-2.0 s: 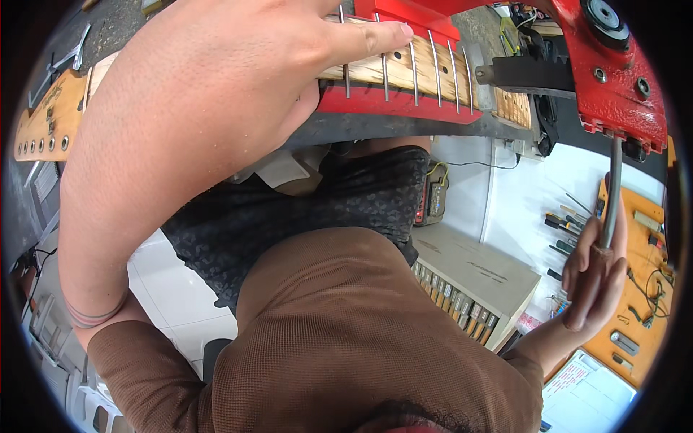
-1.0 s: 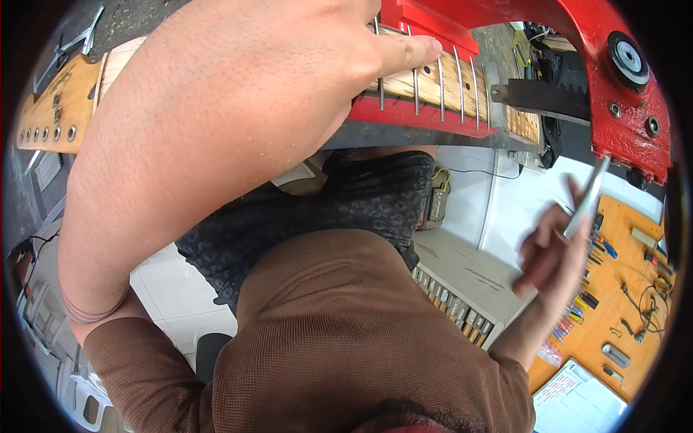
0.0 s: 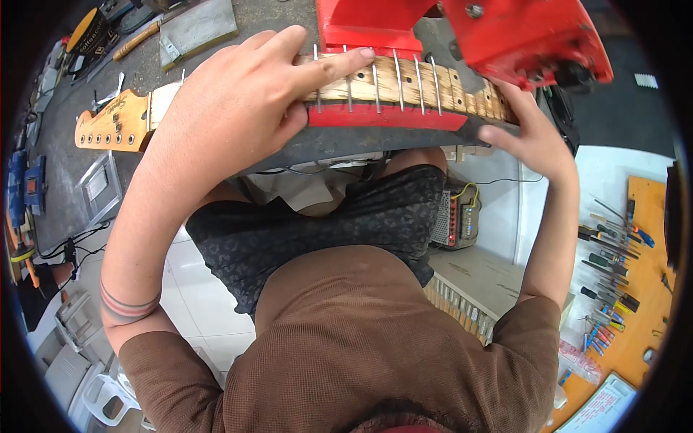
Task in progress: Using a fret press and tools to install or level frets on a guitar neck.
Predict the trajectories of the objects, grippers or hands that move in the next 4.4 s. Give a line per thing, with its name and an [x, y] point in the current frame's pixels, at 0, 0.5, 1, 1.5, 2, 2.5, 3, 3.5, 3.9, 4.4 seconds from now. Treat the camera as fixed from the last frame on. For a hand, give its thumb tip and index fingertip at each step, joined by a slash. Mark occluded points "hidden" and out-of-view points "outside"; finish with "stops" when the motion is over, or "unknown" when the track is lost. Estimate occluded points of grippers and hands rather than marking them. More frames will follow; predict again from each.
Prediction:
bunch of fret wires: hidden hidden [98, 187] [102, 179] [220, 209] [429, 190] [439, 192] [431, 162] [427, 166] [432, 183]
silver fret wire: hidden hidden hidden hidden hidden hidden hidden [453, 171] [459, 91] [454, 82]
left hand: [284, 92]/[374, 55] [220, 115]/[287, 29] [75, 205]/[74, 193] [95, 189]/[93, 183] [232, 220]/[245, 213] [425, 184]/[427, 191] [437, 179]/[444, 189] [431, 163]/[434, 170] [426, 181]/[426, 185] [429, 195]/[421, 195]
right hand: [481, 123]/[486, 76] [461, 108]/[470, 51] [493, 117]/[495, 57] [472, 158]/[484, 104] [345, 244]/[337, 187] [422, 227]/[449, 156] [422, 232]/[457, 158] [434, 202]/[462, 144] [453, 120]/[461, 62] [457, 114]/[462, 64]

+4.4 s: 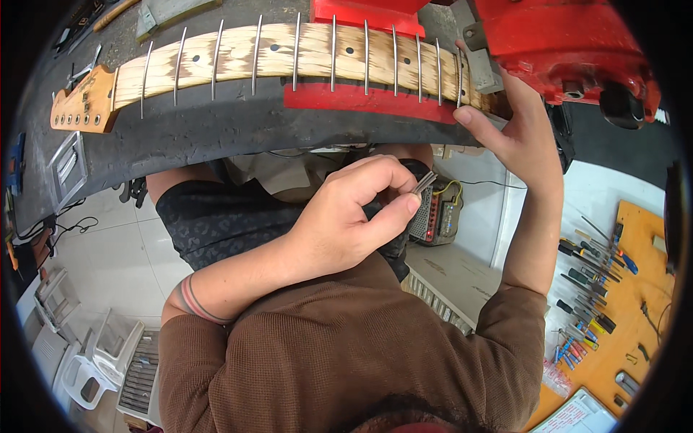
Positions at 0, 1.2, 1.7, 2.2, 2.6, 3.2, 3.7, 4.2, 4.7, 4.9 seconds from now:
bunch of fret wires: [420, 186] hidden [461, 118] [452, 160] [443, 189] [436, 184] [442, 202] [446, 189] [449, 171] [446, 160]
left hand: [415, 200]/[406, 199] [405, 203]/[414, 193] [436, 120]/[451, 102] [427, 154]/[446, 140] [450, 190]/[446, 191] [442, 192]/[444, 190] [445, 200]/[449, 211] [447, 189]/[452, 198] [454, 167]/[459, 186] [445, 159]/[455, 180]
right hand: [456, 113]/[470, 60] [455, 108]/[461, 50] [449, 109]/[465, 39] [472, 136]/[514, 77] [412, 227]/[482, 156] [420, 221]/[475, 166] [420, 246]/[465, 164] [434, 231]/[482, 169] [434, 241]/[465, 136] [439, 219]/[474, 129]

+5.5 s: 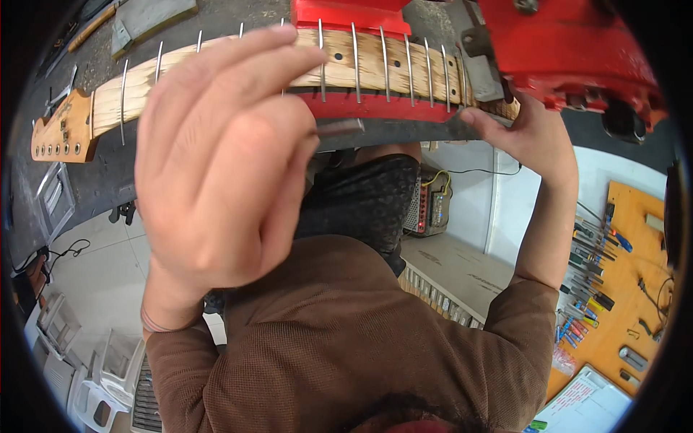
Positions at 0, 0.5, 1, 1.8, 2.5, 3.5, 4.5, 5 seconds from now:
bunch of fret wires: [330, 130] [298, 87] [301, 89] [413, 165] [459, 179] [453, 190] [438, 187] [394, 216]
silver fret wire: hidden hidden hidden hidden hidden [487, 207] [523, 167] [494, 117]
left hand: [282, 118]/[287, 122] [258, 92]/[272, 84] [257, 96]/[271, 88] [372, 157]/[378, 157] [447, 177]/[457, 172] [456, 207]/[453, 209] [443, 177]/[445, 192] [350, 192]/[376, 186]
right hand: [463, 115]/[478, 75] [464, 115]/[479, 80] [460, 117]/[481, 80] [452, 108]/[460, 49] [478, 102]/[502, 43] [472, 201]/[467, 170] [477, 190]/[515, 113] [469, 120]/[484, 77]

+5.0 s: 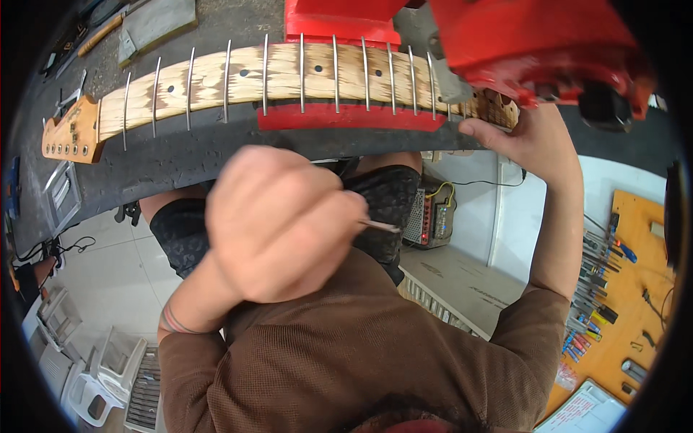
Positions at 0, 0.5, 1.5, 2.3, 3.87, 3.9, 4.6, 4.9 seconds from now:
bunch of fret wires: [374, 224] [238, 94] [243, 90] [452, 120] [480, 210] [478, 210] [469, 95] [465, 93]
silver fret wire: [481, 123] [464, 94] [459, 99] [458, 91] stops
left hand: [332, 201]/[353, 194] [216, 103]/[226, 94] [230, 104]/[240, 87] [432, 127]/[441, 117] [489, 201]/[473, 204] [489, 199]/[472, 206] [216, 109]/[217, 43] [197, 118]/[197, 57]
right hand: [461, 129]/[478, 84] [464, 128]/[484, 92] [459, 120]/[472, 71] [435, 113]/[445, 53] [456, 239]/[496, 168] [455, 238]/[493, 167] [481, 119]/[474, 60] [477, 119]/[467, 61]

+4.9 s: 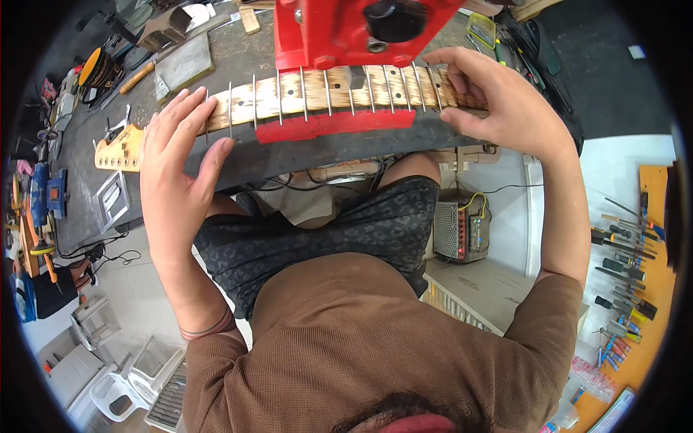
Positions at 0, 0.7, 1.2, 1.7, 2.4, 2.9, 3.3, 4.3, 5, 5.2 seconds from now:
silver fret wire: hidden hidden hidden hidden hidden hidden [109, 184] [449, 180] [445, 89] [443, 87]
left hand: [218, 139]/[211, 96] [213, 139]/[212, 97] [213, 137]/[214, 96] [112, 171]/[104, 149] [117, 199]/[112, 196] [113, 191]/[110, 190] [105, 196]/[103, 193] [446, 174]/[437, 177] [248, 139]/[256, 91] [240, 139]/[249, 95]
right hand: [455, 110]/[429, 57] [447, 108]/[428, 59] [446, 109]/[425, 66] [454, 101]/[444, 89] [450, 81]/[448, 77] [468, 77]/[463, 70] [485, 78]/[478, 66] [431, 220]/[451, 130] [461, 114]/[440, 59] [456, 112]/[440, 61]

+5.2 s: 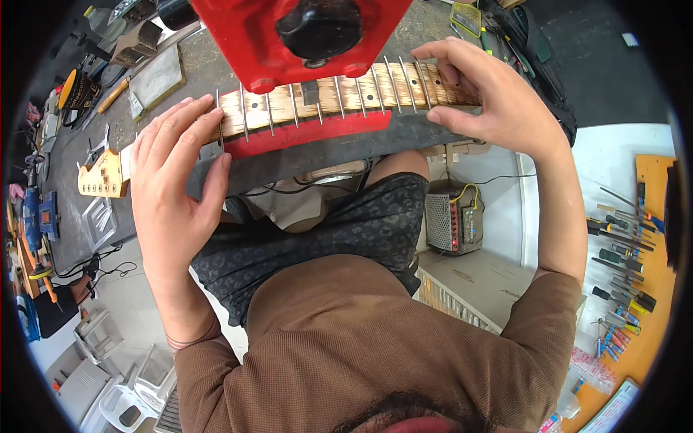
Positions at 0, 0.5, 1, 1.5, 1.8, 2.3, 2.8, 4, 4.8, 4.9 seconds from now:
silver fret wire: hidden hidden hidden hidden hidden hidden hidden [347, 196] [422, 199] [429, 195]
left hand: [212, 156]/[217, 110] [211, 151]/[219, 112] [206, 145]/[220, 111] [207, 145]/[220, 109] [208, 145]/[221, 109] [211, 157]/[218, 112] [85, 222]/[83, 214] [335, 218]/[345, 218] [413, 206]/[428, 217] [421, 208]/[435, 210]
right hand: [439, 111]/[420, 56] [442, 109]/[418, 56] [439, 105]/[419, 57] [438, 111]/[412, 56] [437, 112]/[430, 86] [437, 102]/[431, 83] [444, 88]/[431, 68] [371, 248]/[361, 150] [413, 237]/[422, 146] [422, 234]/[428, 149]

